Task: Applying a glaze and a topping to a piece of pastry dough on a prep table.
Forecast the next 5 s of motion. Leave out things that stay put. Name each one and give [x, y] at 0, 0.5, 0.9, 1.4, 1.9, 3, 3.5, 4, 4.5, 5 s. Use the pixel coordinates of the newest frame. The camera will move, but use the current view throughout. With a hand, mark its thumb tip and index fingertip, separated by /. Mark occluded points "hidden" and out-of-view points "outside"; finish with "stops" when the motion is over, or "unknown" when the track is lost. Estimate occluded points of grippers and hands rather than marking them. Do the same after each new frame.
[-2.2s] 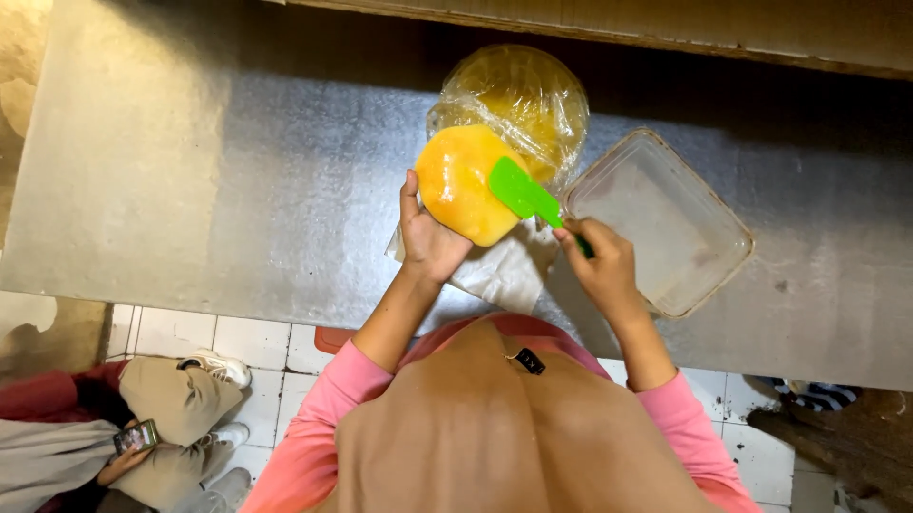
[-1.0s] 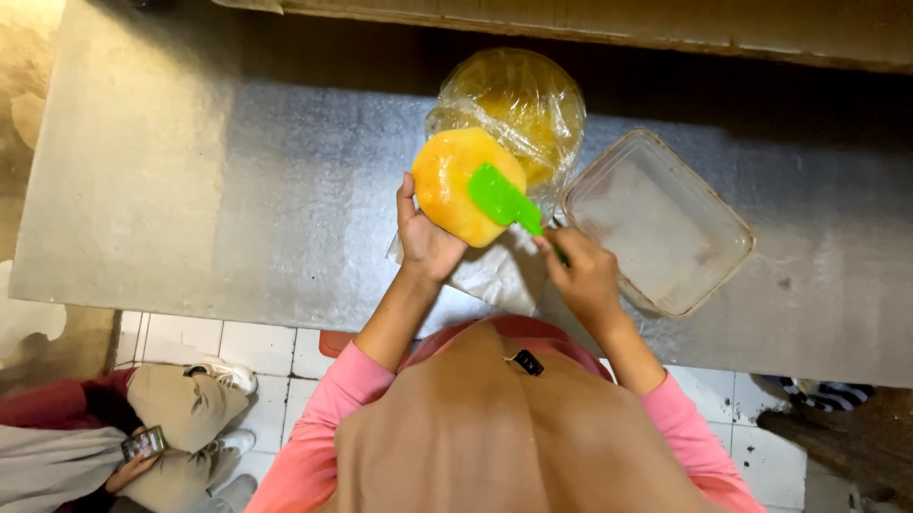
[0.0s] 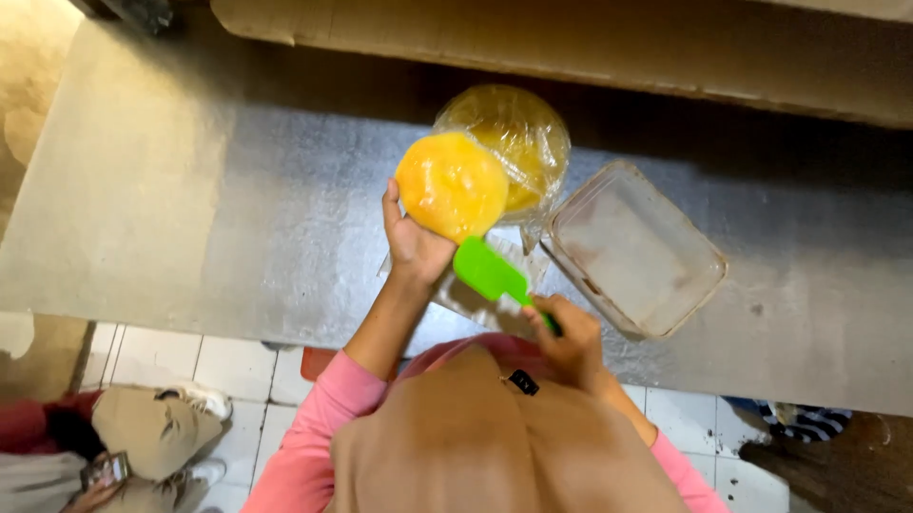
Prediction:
round yellow pastry dough: [452, 185] [464, 192] [451, 207] [462, 220] [455, 227] [462, 280] [463, 273] stops
green spatula: [504, 282] [532, 220] [516, 250] [510, 218] [546, 233] [593, 257] stops
clear rectangular plastic container: [635, 252] [635, 252] [635, 252] [635, 252] [635, 252] [630, 246] [714, 292] stops
clear rectangular plastic lid: [638, 248] [638, 248] [638, 248] [638, 248] [638, 248] [633, 244] [718, 291] stops
bowl of yellow glaze: [504, 150] [504, 150] [504, 150] [504, 150] [504, 150] [504, 150] [504, 150] [510, 157] [515, 184] [513, 187]
clear plastic wrap: [504, 151] [504, 151] [504, 151] [504, 151] [504, 151] [504, 151] [508, 154] [517, 180] stops
left hand: [386, 184]/[432, 166] [395, 184]/[445, 169] [381, 201]/[429, 183] [400, 209]/[450, 195] [400, 215]/[443, 204] [472, 261]/[456, 235] [424, 169]/[400, 122] [420, 222]/[416, 218] [512, 204]/[517, 208] [526, 193]/[536, 191]
right hand: [523, 307]/[530, 301] [561, 255]/[569, 252] [546, 281]/[553, 276] [539, 251]/[544, 245] [566, 270]/[574, 266] [666, 216]/[681, 214] [551, 255]/[577, 226] [614, 232]/[612, 240] [608, 166]/[598, 173] [571, 191]/[560, 168]

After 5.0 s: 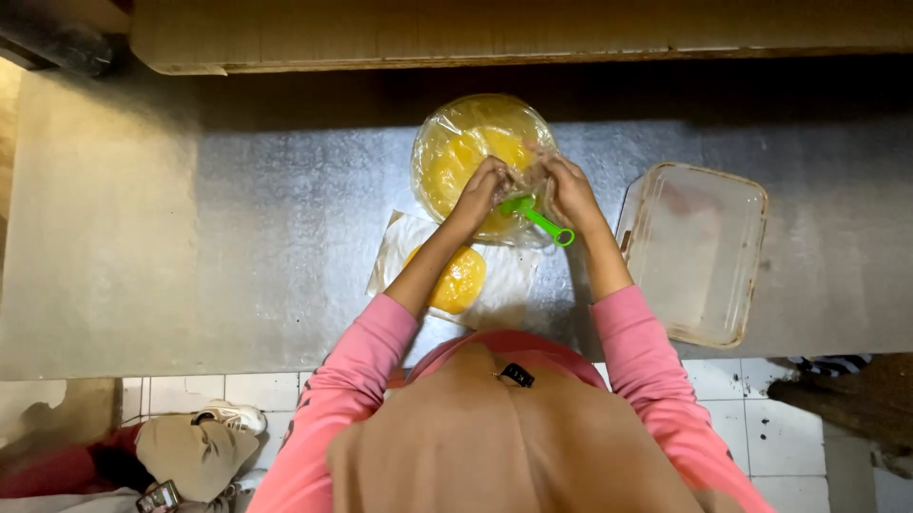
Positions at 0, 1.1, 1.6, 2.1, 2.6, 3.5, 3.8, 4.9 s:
clear rectangular plastic container: [692, 256] [692, 256] [692, 256] [692, 256] [692, 256] [673, 200] [678, 197] [676, 227]
clear rectangular plastic lid: [695, 255] [695, 255] [695, 255] [695, 255] [695, 255] [674, 198] [677, 195] [624, 135]
bowl of yellow glaze: [484, 168] [492, 175] [507, 186] [505, 180] [506, 175] [487, 134] stops
clear plastic wrap: [491, 165] [498, 167] [512, 172] [511, 173] [519, 174] [491, 137] stops
left hand: [500, 172]/[510, 170] [519, 175]/[512, 166] [553, 206]/[550, 200] [544, 193]/[538, 181] [525, 165]/[524, 171] [609, 259]/[625, 252] [592, 267]/[624, 254] [560, 183]/[570, 171]
right hand: [545, 165]/[532, 142] [536, 174]/[527, 168] [546, 183]/[536, 180] [546, 201]/[553, 190] [563, 193]/[573, 198] [720, 210]/[728, 223] [717, 212]/[724, 229] [715, 263]/[732, 256]

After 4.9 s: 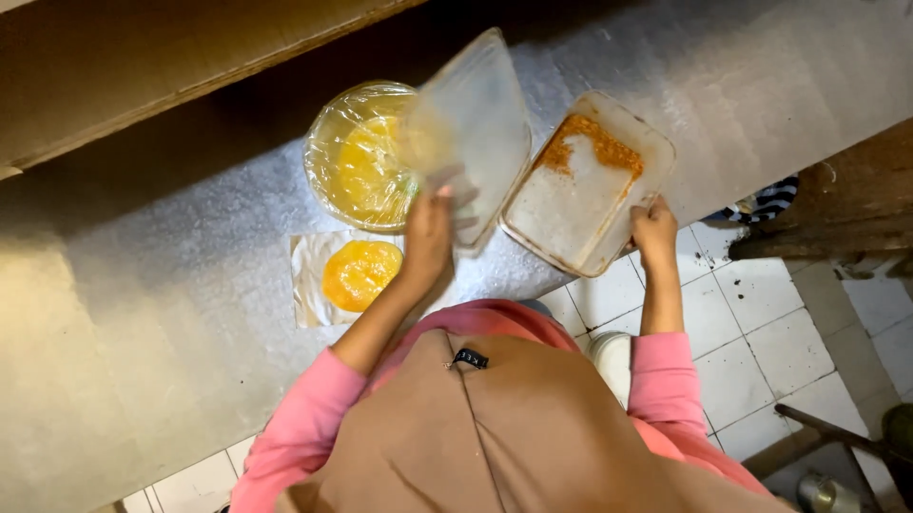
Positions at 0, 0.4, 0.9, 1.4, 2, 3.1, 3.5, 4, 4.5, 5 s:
clear rectangular plastic container: [588, 184] [604, 188] [502, 210] [80, 415] [61, 413] [102, 376] [95, 397] [104, 391] stops
clear rectangular plastic lid: [468, 135] [167, 226] [150, 267] [46, 419] stops
left hand: [439, 190]/[451, 172] [163, 313]/[187, 287] [149, 335]/[215, 324] [230, 369]/[114, 326] [180, 382]/[113, 398] [177, 384]/[151, 396] [154, 411]/[144, 430] [162, 407]/[153, 423] stops
right hand: [640, 205]/[654, 192] [686, 181]/[679, 154] [611, 132]/[591, 92] [239, 206]/[186, 187] [260, 367]/[223, 362] [257, 301]/[244, 304] [323, 273]/[310, 267] [319, 265]/[311, 262] [328, 247]/[321, 244] [353, 247]/[346, 243]

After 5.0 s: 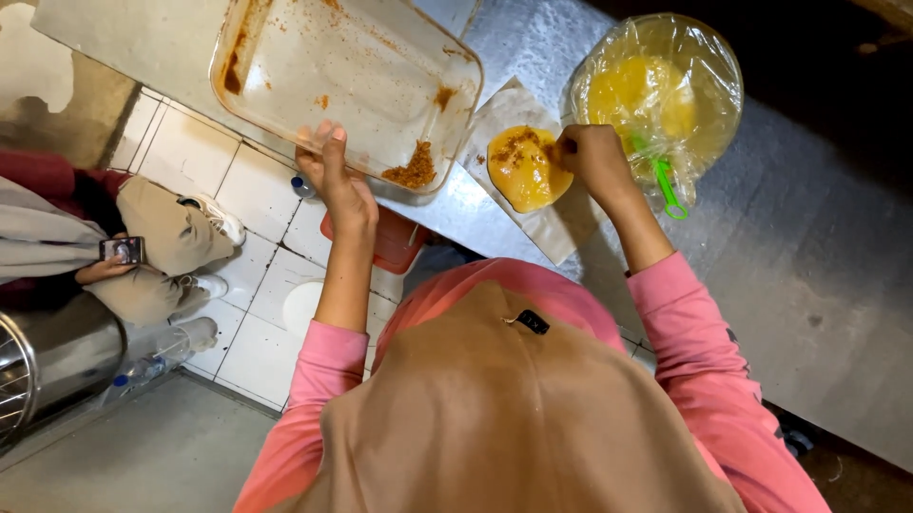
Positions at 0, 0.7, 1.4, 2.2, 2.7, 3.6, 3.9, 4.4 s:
clear rectangular plastic container: [345, 80] [356, 80] [362, 80] [433, 76] [439, 72] [410, 69] [413, 71] [408, 77]
left hand: [339, 133]/[304, 133] [346, 131]/[311, 131] [351, 130]/[316, 127] [439, 154]/[365, 110] [438, 138]/[381, 107] [424, 127]/[360, 119] stops
right hand: [564, 159]/[561, 151] [544, 144]/[542, 139] [546, 167]/[539, 157] [502, 156]/[488, 131] [470, 173]/[456, 168] [556, 183]/[548, 169] [543, 191]/[537, 182] [534, 198]/[529, 191]

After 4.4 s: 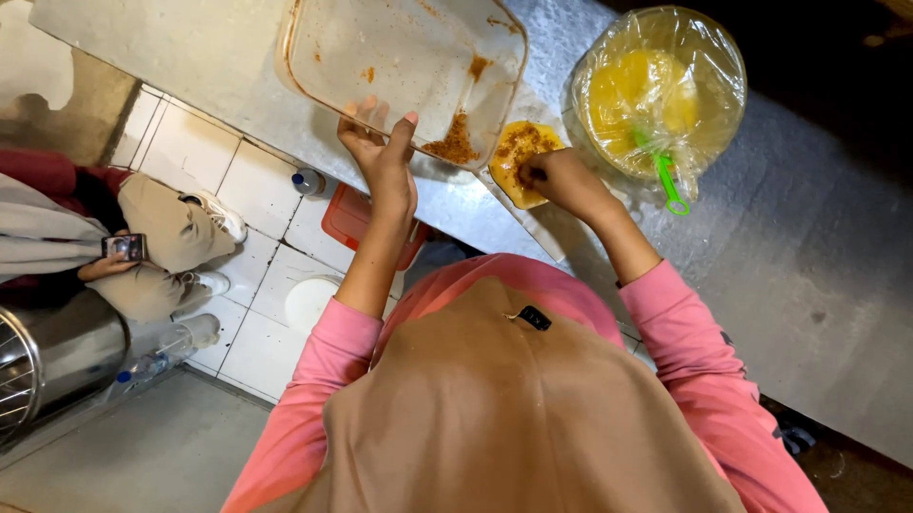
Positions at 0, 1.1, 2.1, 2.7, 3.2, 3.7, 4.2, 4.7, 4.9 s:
clear rectangular plastic container: [405, 61] [389, 55] [440, 52] [433, 57] [377, 52] stops
left hand: [415, 116]/[354, 108] [402, 109]/[338, 102] [429, 112]/[368, 75] [436, 111]/[378, 81] [383, 106]/[331, 89] [384, 112]/[333, 95] [378, 112]/[323, 94] stops
right hand: [532, 185]/[526, 179] [491, 209]/[505, 158] [472, 155]/[446, 142] [508, 138]/[499, 134] [554, 162]/[548, 160] [546, 146]/[529, 130] [526, 194]/[548, 150] [522, 194]/[546, 150] [511, 182]/[537, 141]

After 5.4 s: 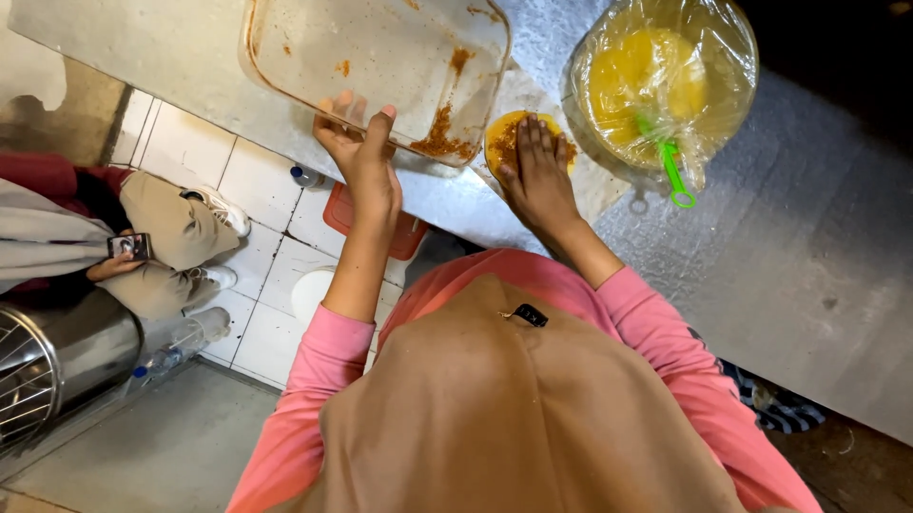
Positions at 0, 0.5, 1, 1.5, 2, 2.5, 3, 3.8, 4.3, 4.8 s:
clear rectangular plastic container: [377, 58] [376, 63] [380, 63] [375, 61] [460, 50] [583, 131] [552, 116] [469, 17] [477, 6] [484, 28]
left hand: [382, 119]/[329, 101] [381, 123]/[328, 103] [384, 122]/[331, 103] [382, 124]/[329, 103] [480, 149]/[447, 135] [485, 163]/[475, 139] [508, 130]/[501, 91] [477, 122]/[435, 81] [480, 118]/[407, 67] [478, 107]/[409, 67]
right hand: [501, 166]/[524, 123] [501, 200]/[518, 153] [487, 195]/[504, 146] [507, 219]/[521, 171] [605, 119]/[588, 94] [557, 131]/[542, 122] [541, 112]/[528, 107] [494, 137]/[487, 101] [483, 151]/[472, 123] [507, 164]/[488, 159]

